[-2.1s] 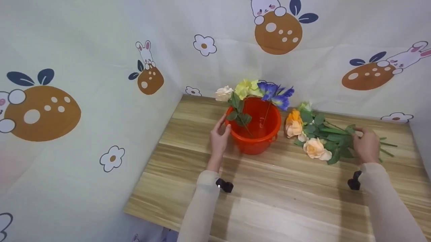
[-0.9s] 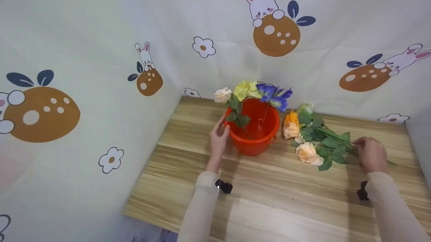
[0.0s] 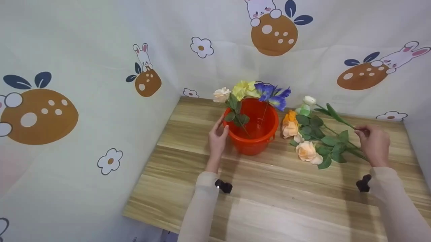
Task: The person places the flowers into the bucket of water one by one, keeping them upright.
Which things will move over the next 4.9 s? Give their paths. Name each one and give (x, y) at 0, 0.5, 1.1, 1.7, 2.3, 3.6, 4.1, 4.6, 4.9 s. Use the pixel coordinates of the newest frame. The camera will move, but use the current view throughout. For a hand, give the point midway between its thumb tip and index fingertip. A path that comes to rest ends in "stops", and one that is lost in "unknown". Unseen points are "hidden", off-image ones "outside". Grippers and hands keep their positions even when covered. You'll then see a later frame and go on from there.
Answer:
white tulip: (335, 116) (326, 102) (297, 86) (262, 73) (249, 89) (250, 103) stops
right hand: (354, 131) (338, 118) (306, 103) (270, 94) (251, 113) (250, 119) (269, 116) (307, 120) (320, 124)

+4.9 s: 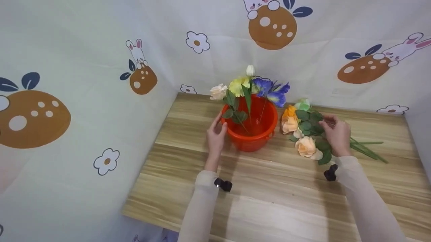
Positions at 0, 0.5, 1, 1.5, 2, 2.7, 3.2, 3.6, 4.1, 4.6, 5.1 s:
green rose: (313, 116) (313, 116) (317, 120) (328, 115) (328, 96) (283, 68) (262, 68) (254, 93) (253, 86) (250, 85) (248, 84)
right hand: (319, 120) (329, 127) (332, 129) (339, 123) (339, 103) (290, 74) (262, 79) (254, 102) (255, 98) (255, 100) (293, 101)

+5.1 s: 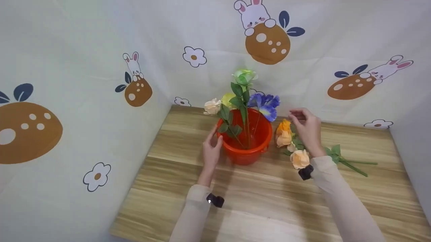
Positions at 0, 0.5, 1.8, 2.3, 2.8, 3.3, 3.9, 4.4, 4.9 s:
peach rose: (306, 159) (306, 159) (327, 155) (329, 144) (325, 131) (311, 118) (287, 104) (258, 97) (240, 107)
right hand: (287, 115) (333, 137) (347, 159) (346, 150) (335, 141) (315, 129) (289, 119) (262, 116) (243, 130)

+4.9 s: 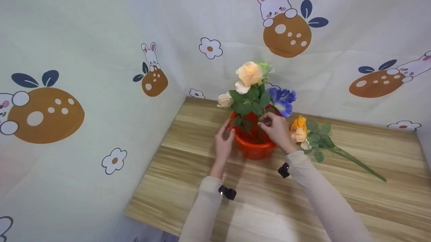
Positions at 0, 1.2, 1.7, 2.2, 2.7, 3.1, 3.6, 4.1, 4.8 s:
peach rose: (255, 101) (247, 110) stops
peach rose: (312, 141) (312, 141) (312, 141) (318, 144) (318, 147) (322, 141) (330, 126) (335, 110) (307, 79)
right hand: (256, 124) (281, 125) (334, 134) (335, 156) (335, 158) (340, 153) (341, 139) (335, 124) (303, 98)

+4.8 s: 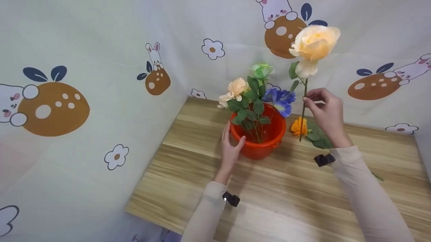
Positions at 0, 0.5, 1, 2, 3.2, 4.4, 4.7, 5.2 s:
peach rose: (306, 77) (285, 68) (265, 92) (253, 103) stops
orange rose: (315, 134) (315, 134) (315, 134) (315, 134) (315, 134) (332, 128) (336, 123) (347, 106)
right hand: (302, 99) (279, 89) (263, 113) (297, 116) (344, 135) (341, 153) (344, 149) (343, 134)

